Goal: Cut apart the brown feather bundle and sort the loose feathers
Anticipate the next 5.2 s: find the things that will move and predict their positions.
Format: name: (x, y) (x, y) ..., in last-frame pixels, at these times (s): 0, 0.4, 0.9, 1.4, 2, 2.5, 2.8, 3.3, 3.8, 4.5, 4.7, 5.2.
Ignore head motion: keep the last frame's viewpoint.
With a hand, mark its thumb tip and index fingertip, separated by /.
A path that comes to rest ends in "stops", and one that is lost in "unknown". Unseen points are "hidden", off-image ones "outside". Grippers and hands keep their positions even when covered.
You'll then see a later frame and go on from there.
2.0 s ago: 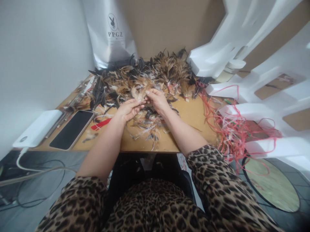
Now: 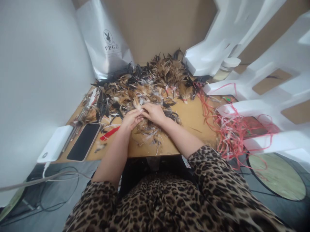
bunch of brown feathers: (137, 104) (142, 103) (143, 105) (137, 103) (139, 105) (143, 105) (141, 105) (135, 104) (138, 105) (139, 105) stops
right hand: (142, 112)/(141, 109) (143, 110)/(143, 110) (144, 110)/(146, 111) (143, 112)/(143, 109) (142, 113)/(142, 110) (145, 109)/(145, 110) (144, 110)/(145, 110) (153, 119)/(148, 118) (147, 109)/(150, 109) (144, 111)/(147, 110) (146, 108)/(149, 110) (145, 108)/(148, 111)

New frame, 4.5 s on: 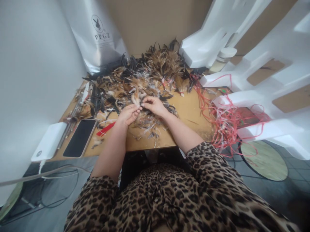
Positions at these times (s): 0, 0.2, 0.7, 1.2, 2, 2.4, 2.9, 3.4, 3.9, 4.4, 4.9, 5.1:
bunch of brown feathers: (136, 99) (136, 98) (138, 98) (123, 94) (128, 96) (129, 97) (128, 96) (132, 98) (133, 96) (132, 96) (135, 96) (135, 96)
left hand: (141, 106)/(140, 107) (141, 105)/(141, 106) (143, 106)/(142, 107) (132, 99)/(131, 102) (136, 102)/(135, 103) (135, 103)/(133, 102) (136, 102)/(134, 103) (138, 103)/(136, 104) (138, 102)/(137, 105) stops
right hand: (141, 105)/(143, 104) (142, 102)/(146, 104) (142, 102)/(145, 105) (146, 99)/(146, 96) (147, 92)/(147, 92) (139, 103)/(140, 103) (145, 95)/(146, 96) (139, 102)/(139, 103) (139, 104)/(138, 105) (140, 103)/(141, 104) stops

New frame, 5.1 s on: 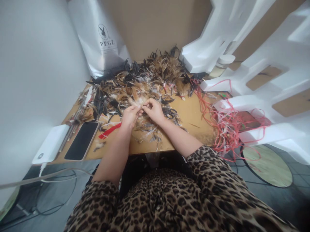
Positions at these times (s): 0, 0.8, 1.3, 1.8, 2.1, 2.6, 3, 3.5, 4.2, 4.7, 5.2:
bunch of brown feathers: (138, 99) (134, 99) (137, 101) (136, 100) (136, 101) (139, 102) (141, 101) (132, 99) (127, 99) (130, 99) (131, 100)
left hand: (142, 105)/(141, 108) (138, 105)/(137, 106) (141, 107)/(140, 107) (140, 106)/(139, 106) (142, 105)/(141, 106) (145, 109)/(145, 109) (147, 110)/(146, 110) (140, 105)/(139, 106) (135, 103)/(135, 103) (138, 105)/(138, 105) (138, 105)/(138, 106)
right hand: (144, 107)/(145, 106) (151, 97)/(152, 99) (144, 104)/(145, 105) (144, 103)/(144, 102) (143, 104)/(143, 105) (144, 106)/(144, 106) (143, 106)/(146, 109) (150, 99)/(150, 100) (150, 106)/(149, 106) (148, 102)/(149, 104) (151, 107)/(153, 109)

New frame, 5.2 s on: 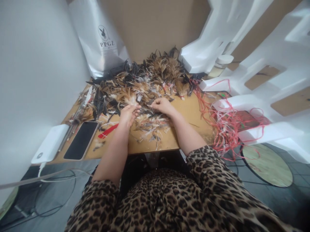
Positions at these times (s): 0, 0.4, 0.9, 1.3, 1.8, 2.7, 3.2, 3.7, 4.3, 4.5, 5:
bunch of brown feathers: (131, 100) (130, 100) (135, 101) (137, 101) (138, 101) (138, 100) (138, 101) (131, 100) (125, 99) stops
brown feather with pale base: hidden hidden hidden hidden hidden hidden hidden hidden (141, 88) (138, 92) (143, 95)
left hand: (137, 104)/(137, 105) (138, 104)/(138, 106) (141, 106)/(141, 106) (142, 108)/(142, 107) (143, 108)/(142, 109) (144, 107)/(144, 108) (144, 109)/(144, 110) (139, 106)/(138, 106) (135, 104)/(135, 103) (135, 103)/(135, 103) (137, 105)/(137, 104)
right hand: (150, 107)/(152, 109) (152, 105)/(151, 106) (149, 102)/(149, 102) (146, 106)/(143, 107) (146, 106)/(143, 107) (144, 105)/(145, 106) (143, 106)/(145, 106) (149, 98)/(149, 100) (144, 95)/(144, 95) (141, 101)/(142, 102) (145, 101)/(147, 101)

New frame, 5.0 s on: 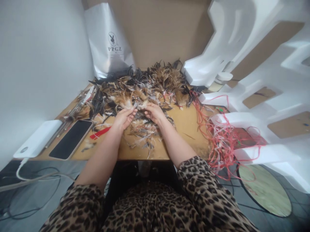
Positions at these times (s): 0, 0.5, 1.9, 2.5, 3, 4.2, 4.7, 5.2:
bunch of brown feathers: (125, 102) (125, 102) (124, 102) (133, 103) (133, 104) (131, 104) (133, 103) (136, 104)
left hand: (134, 109)/(134, 108) (134, 109)/(135, 109) (134, 108)/(133, 108) (140, 112)/(139, 113) (137, 112)/(138, 111) (137, 111)/(137, 110) (140, 112)/(140, 113) (142, 113)/(141, 115)
right hand: (143, 106)/(145, 106) (144, 106)/(145, 106) (142, 107)/(144, 110) (140, 107)/(142, 109) (142, 104)/(144, 106) (138, 109)/(139, 110) (139, 109)/(142, 111) (138, 109)/(142, 111)

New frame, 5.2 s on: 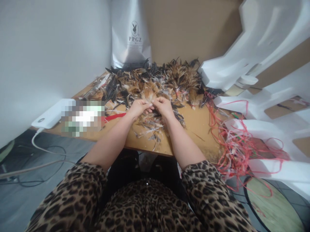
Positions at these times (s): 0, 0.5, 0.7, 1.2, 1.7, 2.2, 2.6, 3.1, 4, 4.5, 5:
bunch of brown feathers: (149, 95) (144, 94) (142, 94) (146, 94) (147, 94) (151, 94) (152, 94) stops
left hand: (154, 105)/(152, 106) (149, 101)/(149, 101) (148, 100)/(149, 100) (151, 103)/(150, 103) (153, 104)/(150, 106) (154, 106)/(154, 109) (155, 109)/(155, 111) (155, 109)/(156, 110) (154, 107)/(154, 110) stops

